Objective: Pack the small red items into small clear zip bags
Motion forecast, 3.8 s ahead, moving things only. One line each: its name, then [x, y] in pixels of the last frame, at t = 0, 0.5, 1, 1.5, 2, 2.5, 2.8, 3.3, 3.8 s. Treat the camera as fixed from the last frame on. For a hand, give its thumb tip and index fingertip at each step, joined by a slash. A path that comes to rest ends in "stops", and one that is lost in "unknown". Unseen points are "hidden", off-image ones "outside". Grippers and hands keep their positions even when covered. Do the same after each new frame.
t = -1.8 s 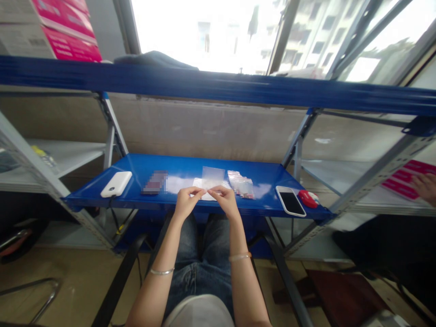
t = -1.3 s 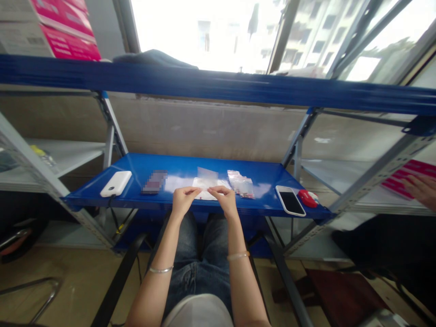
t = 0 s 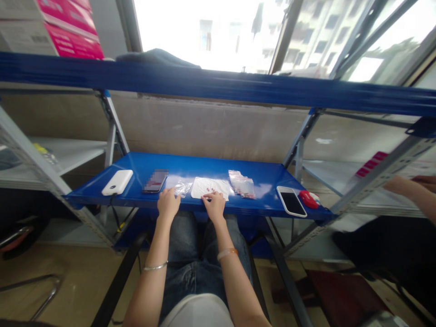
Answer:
small clear zip bag: hidden hidden [243, 186] [244, 186] [249, 186] [224, 180] [201, 189] [204, 193] [203, 195]
left hand: [179, 195]/[177, 189] [186, 196]/[187, 191] [185, 197]/[189, 188] [190, 198]/[198, 196] [190, 197]/[196, 193] [197, 186]/[197, 182] [194, 184]/[194, 183] [203, 190]/[206, 187] [206, 194]/[208, 188]
right hand: [203, 197]/[203, 197] [204, 196]/[203, 196] [211, 195]/[210, 195] [244, 194]/[245, 190] [252, 196]/[257, 192] [235, 186]/[237, 180] [211, 194]/[210, 189] [208, 184]/[204, 194] [207, 189]/[204, 194]

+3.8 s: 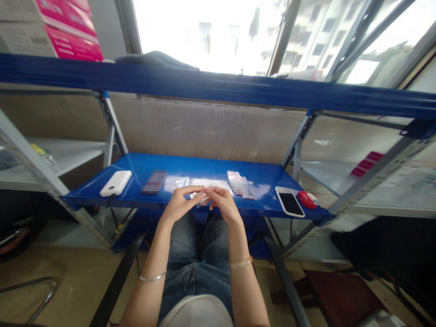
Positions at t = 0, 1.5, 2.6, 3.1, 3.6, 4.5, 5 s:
small clear zip bag: [202, 195] [203, 198] [200, 194] [198, 190] [204, 191] [223, 187] [223, 186]
left hand: [205, 194]/[206, 189] [202, 194]/[202, 200] [195, 190]/[200, 191] [196, 193]/[200, 183] [198, 195]/[205, 192] [209, 202]/[208, 193] [209, 202]/[208, 194]
right hand: [206, 189]/[203, 194] [202, 189]/[204, 197] [201, 192]/[201, 197] [200, 187]/[197, 196] [204, 187]/[202, 194] [219, 193]/[228, 189] [218, 192]/[228, 188]

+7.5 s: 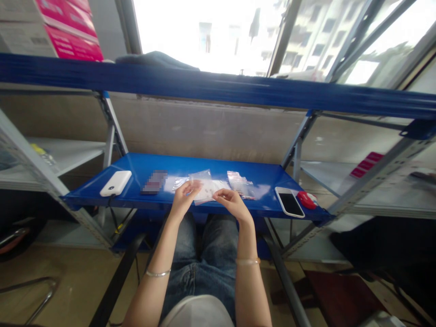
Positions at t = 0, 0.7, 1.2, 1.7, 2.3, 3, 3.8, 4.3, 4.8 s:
small clear zip bag: [202, 186] [200, 198] [209, 176] [209, 176] [209, 177] [208, 178] [215, 179] [207, 182] [180, 183]
left hand: [202, 187]/[201, 184] [194, 181]/[197, 181] [203, 190]/[203, 191] [203, 190]/[203, 193] [205, 191]/[205, 193] [206, 191]/[206, 193] [207, 192]/[206, 195] [198, 190]/[197, 192] [179, 188]/[177, 184]
right hand: [214, 195]/[213, 197] [210, 203]/[210, 205] [217, 194]/[216, 196] [217, 191]/[215, 194] [213, 192]/[211, 193] [210, 193]/[209, 194] [210, 193]/[210, 197] [201, 192]/[215, 201] [190, 188]/[188, 185]

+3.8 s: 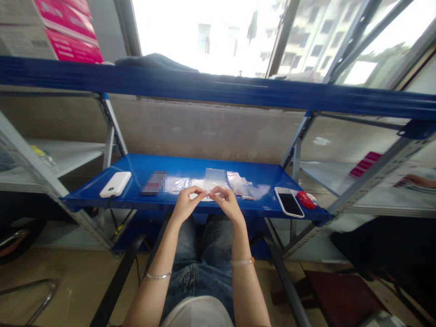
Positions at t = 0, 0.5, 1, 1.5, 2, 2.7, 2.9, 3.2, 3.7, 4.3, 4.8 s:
small clear zip bag: [215, 180] [206, 182] [180, 183] stops
small clear zip bag: hidden hidden hidden hidden [240, 187] [236, 184] [218, 185] [206, 186] [207, 193] [209, 194] [208, 197]
left hand: [207, 193]/[206, 195] [198, 190]/[197, 192] [178, 189]/[177, 185] [176, 190]/[174, 184] [178, 187]/[173, 183] [224, 197]/[221, 185] [212, 188]/[209, 180] [201, 182]/[201, 179] [207, 188]/[209, 184] [204, 189]/[208, 188] [206, 191]/[207, 189]
right hand: [210, 194]/[210, 197] [201, 193]/[214, 201] [190, 189]/[188, 185] [184, 196]/[180, 196] [216, 186]/[215, 179] [244, 188]/[243, 184] [228, 186]/[226, 185] [213, 188]/[217, 187] [209, 184]/[205, 190] [211, 187]/[205, 192] [209, 188]/[204, 195]

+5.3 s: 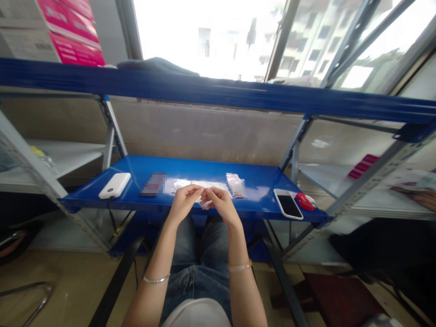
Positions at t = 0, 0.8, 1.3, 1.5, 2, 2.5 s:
left hand: [204, 189]/[205, 191] [204, 193]/[201, 202] [201, 193]/[202, 199] [197, 190]/[198, 195] [201, 195]/[206, 192] [199, 198]/[201, 189]

